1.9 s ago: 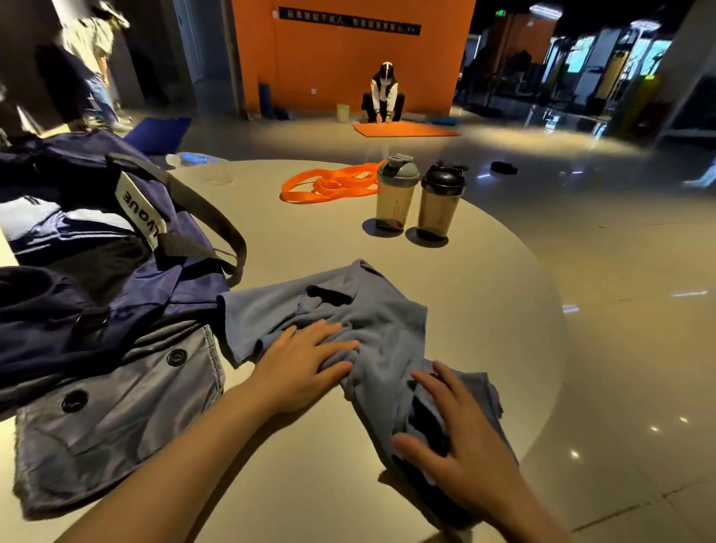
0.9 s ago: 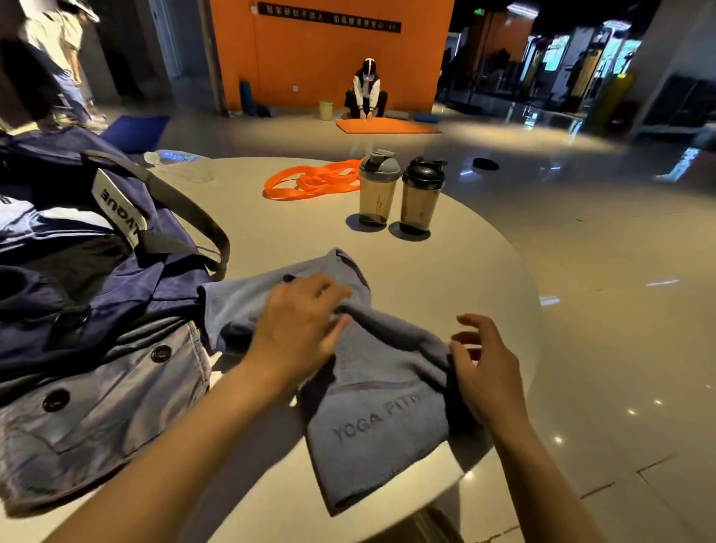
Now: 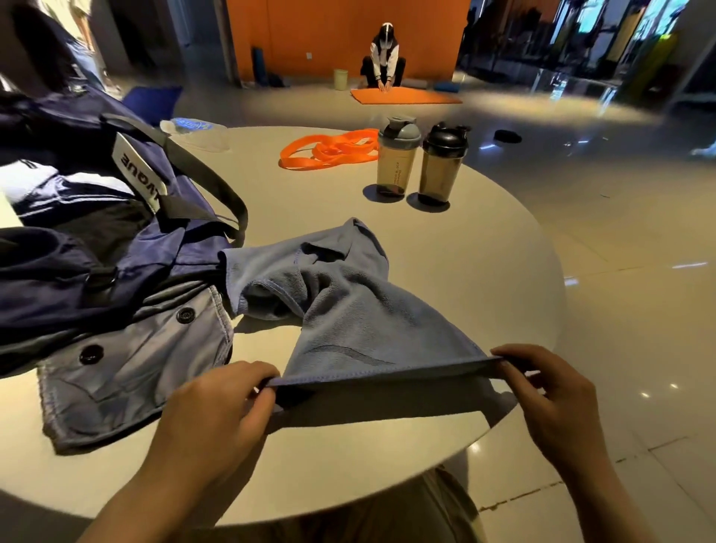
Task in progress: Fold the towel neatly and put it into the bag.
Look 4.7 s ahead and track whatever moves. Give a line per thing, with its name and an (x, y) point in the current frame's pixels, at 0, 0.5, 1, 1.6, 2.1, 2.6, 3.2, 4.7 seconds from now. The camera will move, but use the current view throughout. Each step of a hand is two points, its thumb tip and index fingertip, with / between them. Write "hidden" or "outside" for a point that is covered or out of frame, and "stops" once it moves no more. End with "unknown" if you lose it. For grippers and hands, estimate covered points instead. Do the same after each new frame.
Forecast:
blue-gray yoga towel: (341, 302) (328, 220) (271, 15) outside outside (366, 149) (356, 291) (341, 342)
left hand: (274, 388)/(284, 384) (150, 85)/(182, 64) outside unknown
right hand: (496, 364)/(483, 351) (504, 102)/(489, 93) outside unknown

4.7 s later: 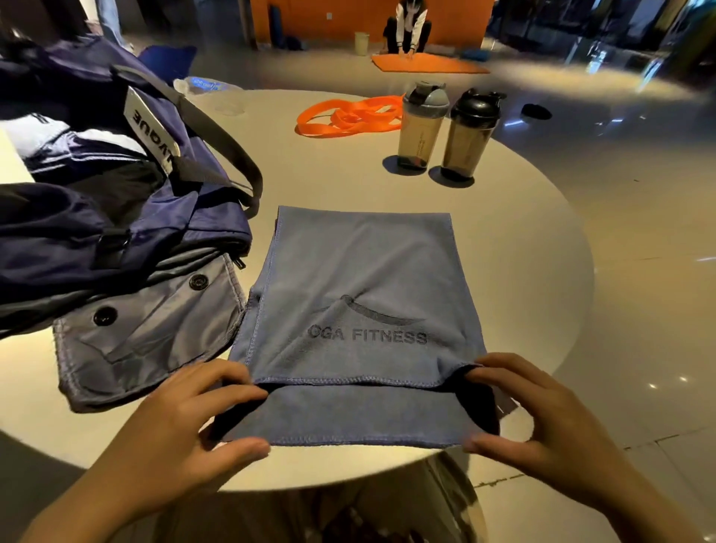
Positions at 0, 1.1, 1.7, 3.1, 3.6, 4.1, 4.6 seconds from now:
blue-gray yoga towel: (360, 319) (361, 302) (367, 284) (425, 23) (444, 128) (378, 298) (359, 308)
left hand: (271, 446)/(272, 398) (241, 364)/(255, 359) (229, 290)/(248, 277) outside outside (324, 228)/(314, 206) (307, 233)/(281, 202)
right hand: (466, 443)/(453, 370) (521, 363)/(506, 331) (504, 280)/(503, 257) outside outside (443, 193)/(448, 196) (420, 244)/(429, 220)

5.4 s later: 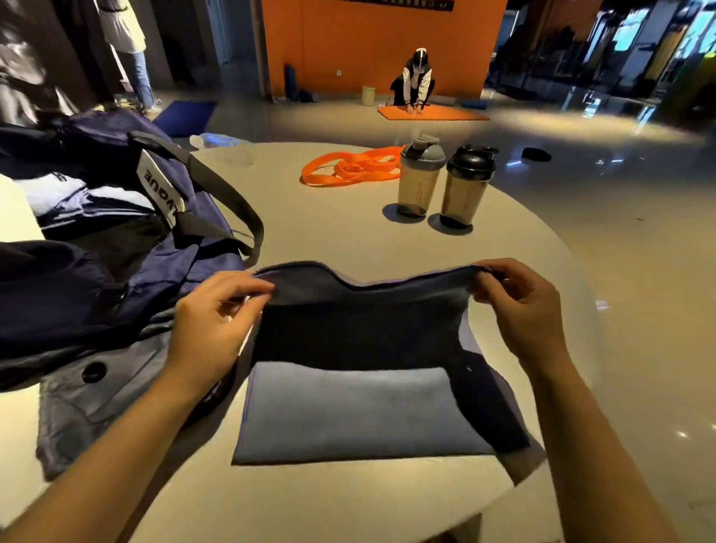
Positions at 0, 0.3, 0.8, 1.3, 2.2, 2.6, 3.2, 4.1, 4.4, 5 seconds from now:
blue-gray yoga towel: (364, 369) (364, 391) (375, 401) (378, 388) (398, 438) (365, 452) (332, 435) (390, 419) (381, 433) (369, 464)
left hand: (266, 295)/(275, 281) (266, 436)/(280, 409) (269, 479)/(278, 457) (255, 439)/(265, 422) (247, 364)/(247, 331) (264, 398)/(262, 363) (226, 501)/(249, 329) (389, 460)/(402, 388) (388, 468)/(384, 393) (377, 473)/(384, 389)
right hand: (477, 271)/(467, 263) (478, 404)/(469, 404) (499, 456)/(493, 448) (516, 443)/(505, 415) (573, 294)/(561, 284) (454, 338)/(453, 326) (305, 424)/(316, 364) (439, 394)/(448, 345) (437, 441)/(440, 410) (413, 414)/(434, 388)

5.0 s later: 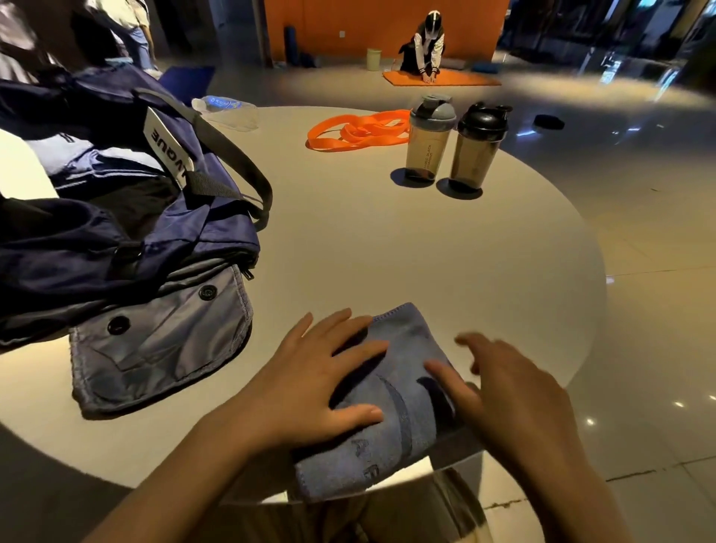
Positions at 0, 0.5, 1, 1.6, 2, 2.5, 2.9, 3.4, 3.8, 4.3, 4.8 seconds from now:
blue-gray yoga towel: (380, 403) (395, 361) (465, 330) (495, 308) (495, 308) (495, 308) (495, 308) (495, 308) (495, 308) (495, 397) (526, 396)
navy duffel bag: (123, 207) (123, 207) (123, 207) (123, 207) (118, 216) (130, 220) (197, 259) (250, 291) (236, 297) stops
left hand: (390, 407)/(395, 335) (382, 423)/(373, 348) (490, 345)/(459, 285) (404, 321)/(395, 283) (178, 284)/(160, 252) (179, 315)/(165, 276) (240, 399)/(231, 331) (271, 479)/(267, 408) (347, 434)/(346, 382) (544, 430)/(533, 330) (539, 447)/(515, 306)
right hand: (423, 357)/(442, 336) (412, 287)/(415, 272) (496, 313)/(501, 281) (432, 300)/(431, 282) (229, 292)/(227, 251) (205, 286)/(209, 244) (272, 368)/(283, 319) (316, 469)/(344, 408) (486, 302)/(497, 283) (532, 397)/(541, 355) (556, 411)/(577, 375)

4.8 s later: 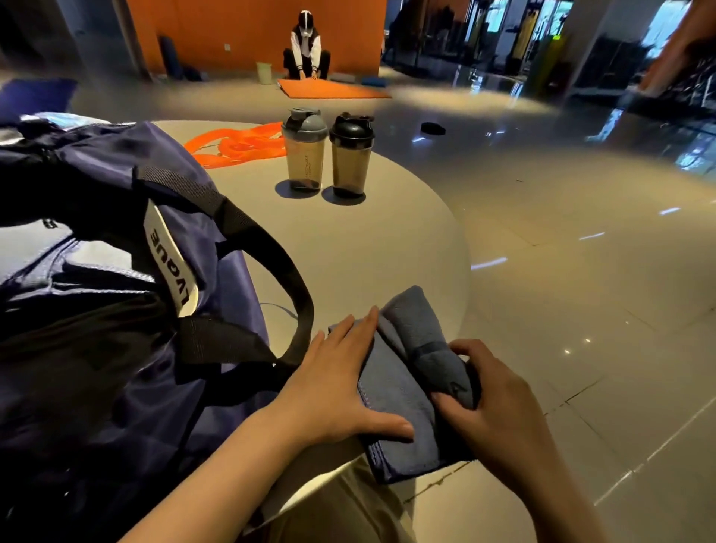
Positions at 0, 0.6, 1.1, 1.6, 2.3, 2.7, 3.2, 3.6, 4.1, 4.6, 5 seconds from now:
blue-gray yoga towel: (414, 381) (387, 389) (395, 375) (209, 370) (7, 339) outside (178, 238) (185, 258) (221, 271) hidden hidden
navy duffel bag: (95, 336) (95, 336) (95, 336) (95, 336) (134, 332) (110, 319) (107, 313) (108, 309) (122, 313) (122, 306) (126, 309)
left hand: (414, 428)/(381, 300) (382, 418)/(342, 297) (355, 396)/(296, 282) (99, 381)/(39, 285) outside outside (122, 170)/(105, 146) (115, 225)/(127, 184) (172, 234)/(156, 234) (195, 245)/(191, 251) (170, 205)/(170, 195)
right hand: (425, 390)/(435, 354) (364, 386)/(373, 317) (386, 375)/(388, 295) (81, 401)/(93, 279) (186, 249)/(165, 174) (180, 161)/(138, 95) (182, 172)/(126, 100) (185, 178)/(132, 98) (202, 151)/(160, 82) (228, 146)/(172, 82) (219, 166)/(173, 94)

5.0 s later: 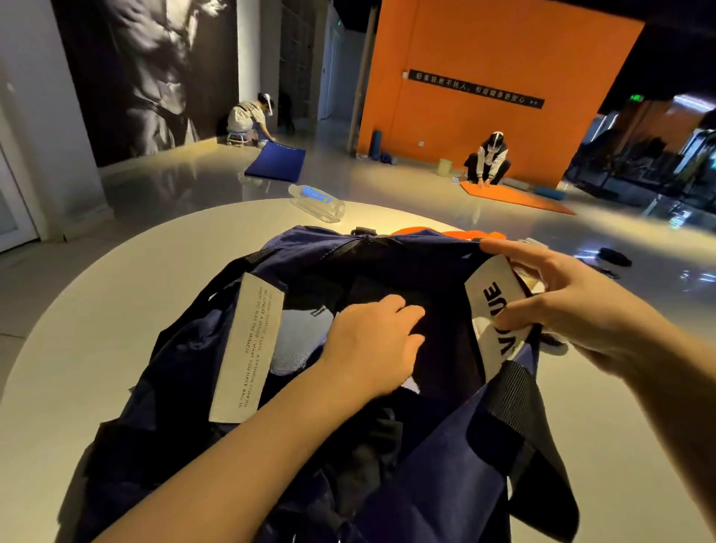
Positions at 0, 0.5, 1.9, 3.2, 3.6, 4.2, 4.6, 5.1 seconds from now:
navy duffel bag: (341, 414) (319, 410) (306, 394) hidden (351, 386) (326, 407) (305, 423) (314, 450)
left hand: (418, 332)/(414, 316) (252, 267)/(278, 214) (263, 261)/(284, 204) (389, 347)/(384, 313) (400, 347)/(390, 317) (288, 385)/(280, 321) (218, 314)/(224, 262) outside/(296, 480)
right hand: (492, 323)/(471, 243) (393, 309)/(388, 274) (349, 300)/(346, 276) unknown

